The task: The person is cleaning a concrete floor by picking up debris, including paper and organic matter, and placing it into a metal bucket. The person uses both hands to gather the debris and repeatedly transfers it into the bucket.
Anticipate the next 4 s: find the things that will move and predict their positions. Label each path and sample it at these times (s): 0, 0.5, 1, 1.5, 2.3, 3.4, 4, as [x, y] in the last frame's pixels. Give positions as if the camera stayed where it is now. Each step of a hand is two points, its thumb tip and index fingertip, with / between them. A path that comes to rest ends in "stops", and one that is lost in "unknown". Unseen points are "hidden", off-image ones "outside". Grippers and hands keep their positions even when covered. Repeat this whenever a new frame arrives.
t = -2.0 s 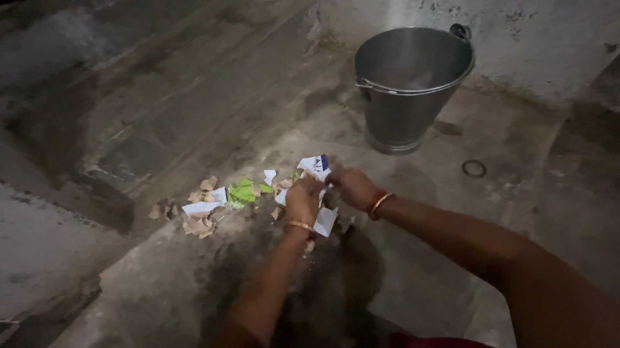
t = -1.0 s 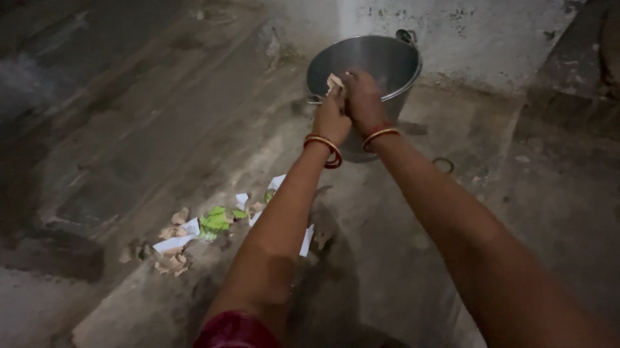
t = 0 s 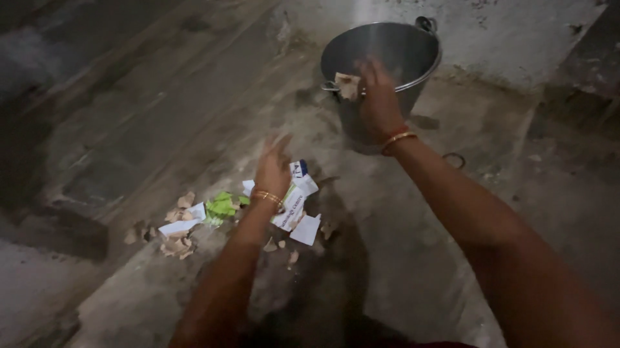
square white paper scrap: [305, 230] [305, 230] [305, 230] [308, 244] hidden [303, 222] [303, 222]
left hand: [283, 164]/[288, 139] [219, 252]/[206, 238] [214, 246]/[192, 231] [312, 265]/[301, 246] [304, 233]/[305, 236] [316, 251]/[314, 247] [311, 238]/[315, 232]
right hand: [359, 92]/[356, 67] [349, 88]/[369, 62] [327, 228]/[318, 212] [318, 267]/[312, 250] [304, 241]/[299, 231] [320, 244]/[317, 240] [333, 200]/[332, 195]

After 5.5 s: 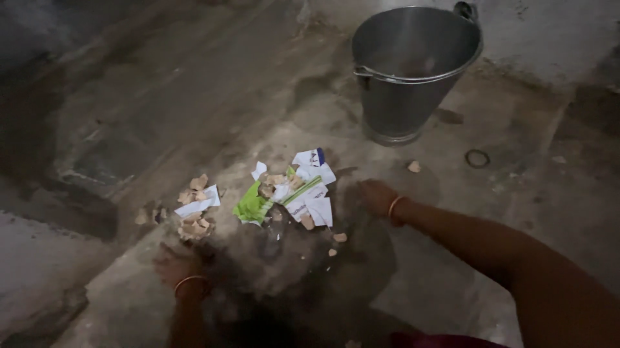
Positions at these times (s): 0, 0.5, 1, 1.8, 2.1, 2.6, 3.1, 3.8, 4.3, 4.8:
green leaf: [252, 205] [252, 210] [296, 205] stops
square white paper scrap: [320, 211] [301, 229] [338, 250] [354, 259] stops
printed paper with green stripe: [304, 196] [306, 202] [347, 162] stops
clump of tan scraps: [195, 227] [222, 232] [313, 240] [314, 231] [316, 231] [328, 219] [334, 228] [327, 232] [331, 239] [328, 241]
left hand: [198, 241]/[163, 243] [246, 235]/[229, 218] [317, 249]/[312, 234] [289, 223]/[281, 229] [295, 218]/[292, 228] [331, 217]/[325, 215] [317, 207]/[323, 210] [334, 231]/[334, 230] [330, 238]/[329, 237] [325, 235]/[329, 242]
right hand: [361, 201]/[354, 187] [319, 253]/[316, 222] [353, 264]/[337, 258] [353, 165]/[343, 162] [360, 107]/[354, 97] [417, 52]/[410, 42] [398, 73]/[396, 58] [337, 238]/[326, 227] [331, 246]/[331, 240] [331, 245]/[329, 242]

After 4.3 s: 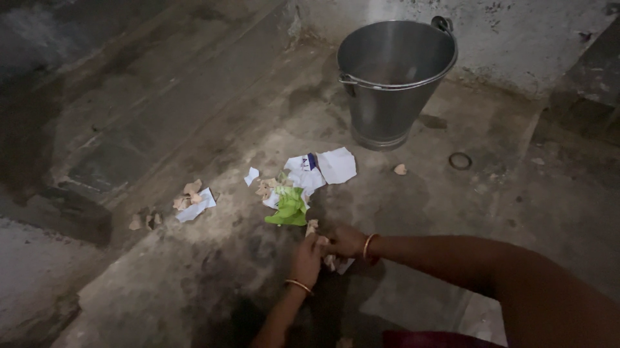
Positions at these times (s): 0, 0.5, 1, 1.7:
right hand: [321, 249]/[321, 243] [321, 247]/[319, 244] [320, 225]/[316, 219] [379, 87]/[370, 70]

